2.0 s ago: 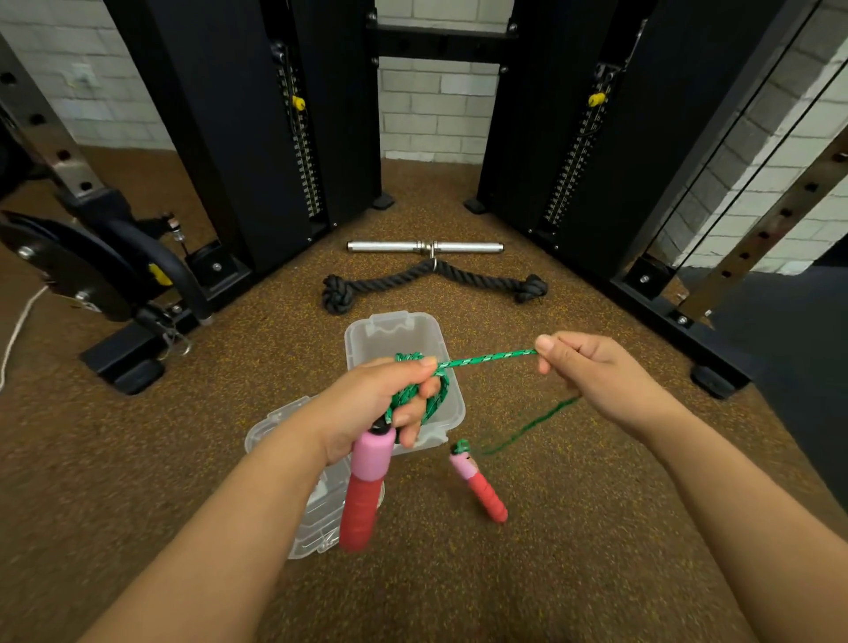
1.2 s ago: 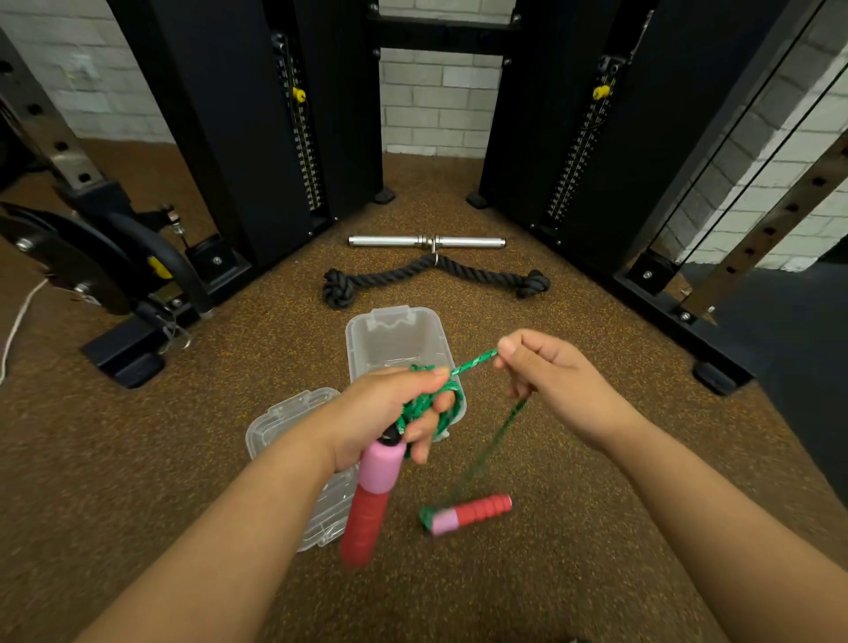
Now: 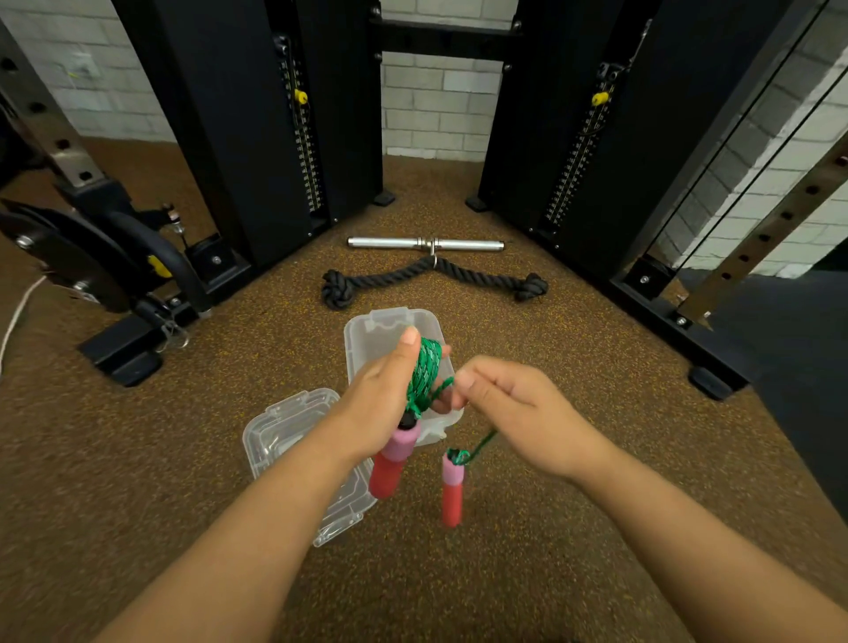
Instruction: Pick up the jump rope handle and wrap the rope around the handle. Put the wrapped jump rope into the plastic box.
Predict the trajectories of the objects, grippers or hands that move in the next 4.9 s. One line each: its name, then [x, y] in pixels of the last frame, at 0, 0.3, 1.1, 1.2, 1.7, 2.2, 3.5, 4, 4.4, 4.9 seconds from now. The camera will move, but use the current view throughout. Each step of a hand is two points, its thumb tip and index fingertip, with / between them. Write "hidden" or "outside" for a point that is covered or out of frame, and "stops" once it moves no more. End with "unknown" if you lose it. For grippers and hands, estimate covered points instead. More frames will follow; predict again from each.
green jump rope with red and pink handles: [419, 398] [418, 432] [348, 368] [350, 368] [360, 373] [426, 408] [464, 394] [442, 422] [445, 405] [453, 401]
left hand: [413, 324]/[457, 361] [475, 394]/[479, 427] [325, 286]/[331, 313] [326, 286]/[343, 303] [351, 302]/[385, 314] [475, 379]/[478, 410] [467, 355]/[444, 408] [482, 380]/[471, 442] [458, 432]/[471, 418] [457, 380]/[460, 363]
right hand: [456, 375]/[454, 412] [468, 354]/[474, 387] [506, 362]/[497, 386] [493, 383]/[488, 402] [413, 442]/[419, 451] [488, 339]/[490, 374] [458, 402]/[460, 392] [451, 456]/[409, 392] [454, 426]/[437, 380] [464, 399]/[456, 354]

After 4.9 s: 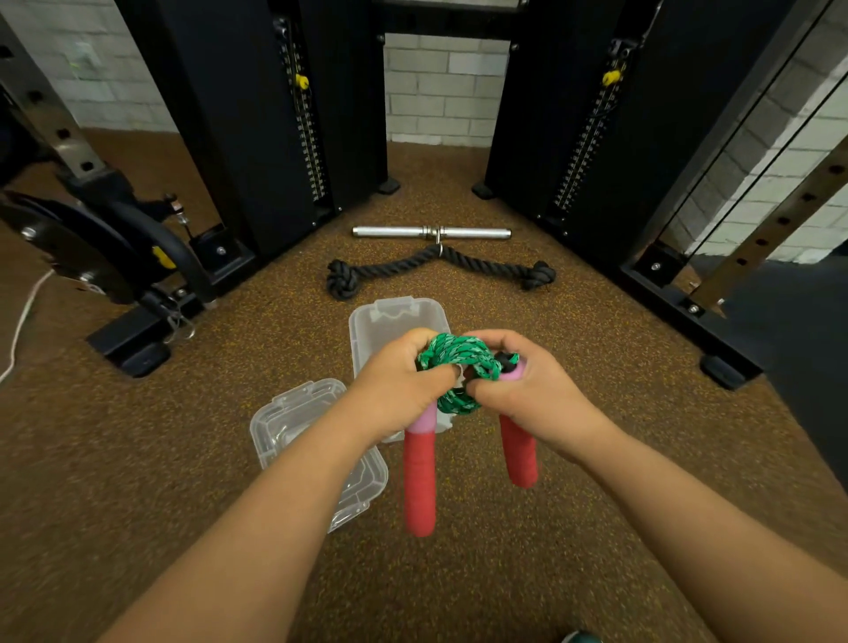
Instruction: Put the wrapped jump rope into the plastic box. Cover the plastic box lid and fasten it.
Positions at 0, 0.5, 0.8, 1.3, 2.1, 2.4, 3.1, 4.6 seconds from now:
green jump rope with red and pink handles: [457, 391] [438, 390] [394, 398] [380, 353] [409, 362] [412, 373] [408, 373] [413, 384]
left hand: [461, 370]/[464, 352] [421, 342]/[432, 331] [376, 362]/[389, 351] [369, 323]/[379, 312] [412, 344]/[419, 340] [410, 355]/[415, 353] [396, 354]/[386, 337] [324, 406]/[288, 428]
right hand: [469, 389]/[461, 343] [425, 443]/[410, 417] [376, 441]/[367, 422] [402, 395]/[404, 376] [419, 382]/[426, 376] [422, 395]/[429, 387] [422, 385]/[430, 366] [353, 467]/[339, 452]

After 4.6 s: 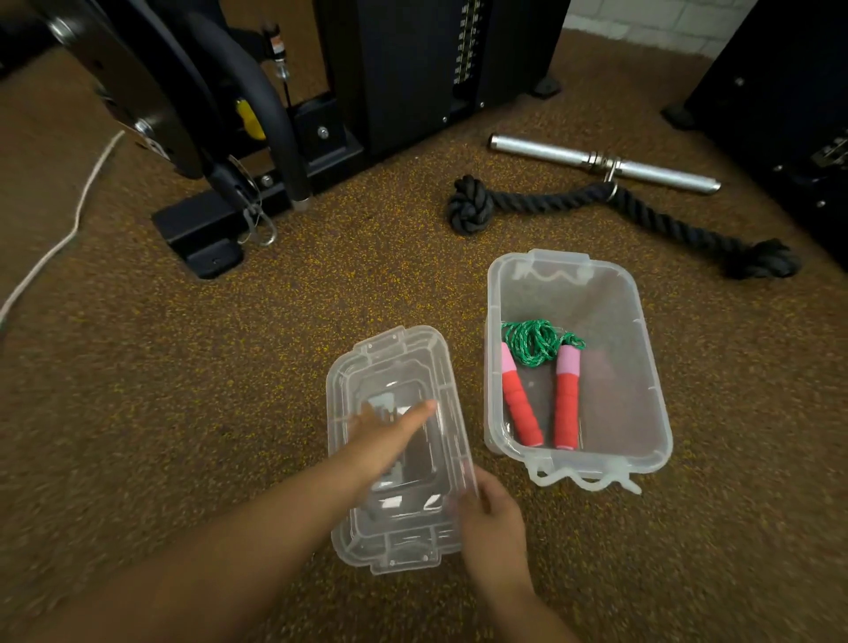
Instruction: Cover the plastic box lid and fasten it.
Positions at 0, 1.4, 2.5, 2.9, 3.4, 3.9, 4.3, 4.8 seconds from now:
clear plastic lid with handle: [400, 448] [599, 331] [565, 363] [583, 382] [589, 394] [597, 400] stops
clear plastic box with latches: [574, 369] [574, 369] [582, 383] [597, 401] [605, 412] stops
left hand: [436, 397]/[372, 399] [571, 326]/[578, 292] [524, 356]/[514, 347] [540, 363]/[537, 354] [545, 385]/[516, 353] [613, 558]/[619, 422] [615, 547]/[617, 430] [628, 536]/[626, 430]
right hand: [460, 494]/[443, 467] [714, 359]/[705, 342] [660, 401]/[648, 398] [682, 432]/[674, 432] [698, 447]/[692, 442] [663, 495]/[640, 500] [660, 498]/[640, 506] [669, 469]/[715, 412]

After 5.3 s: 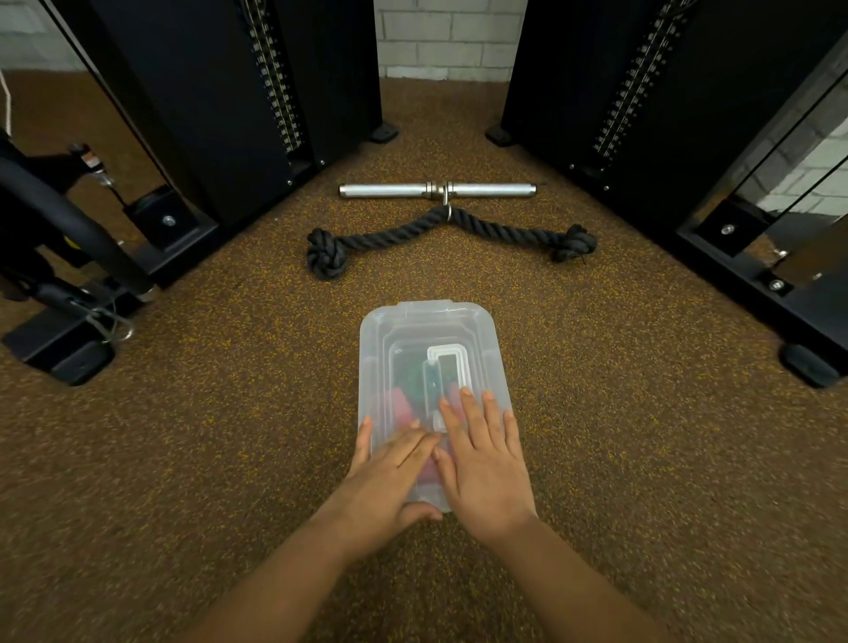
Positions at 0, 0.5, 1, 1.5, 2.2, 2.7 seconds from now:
left hand: [446, 508]/[441, 425] [422, 353]/[413, 314] [435, 299]/[391, 308] [439, 316]/[418, 295] [435, 311]/[421, 295] [378, 401]/[364, 382]
right hand: [439, 445]/[446, 404] [431, 404]/[430, 359] [467, 362]/[484, 325] [473, 364]/[491, 326] [475, 366]/[504, 335] [482, 373]/[511, 343]

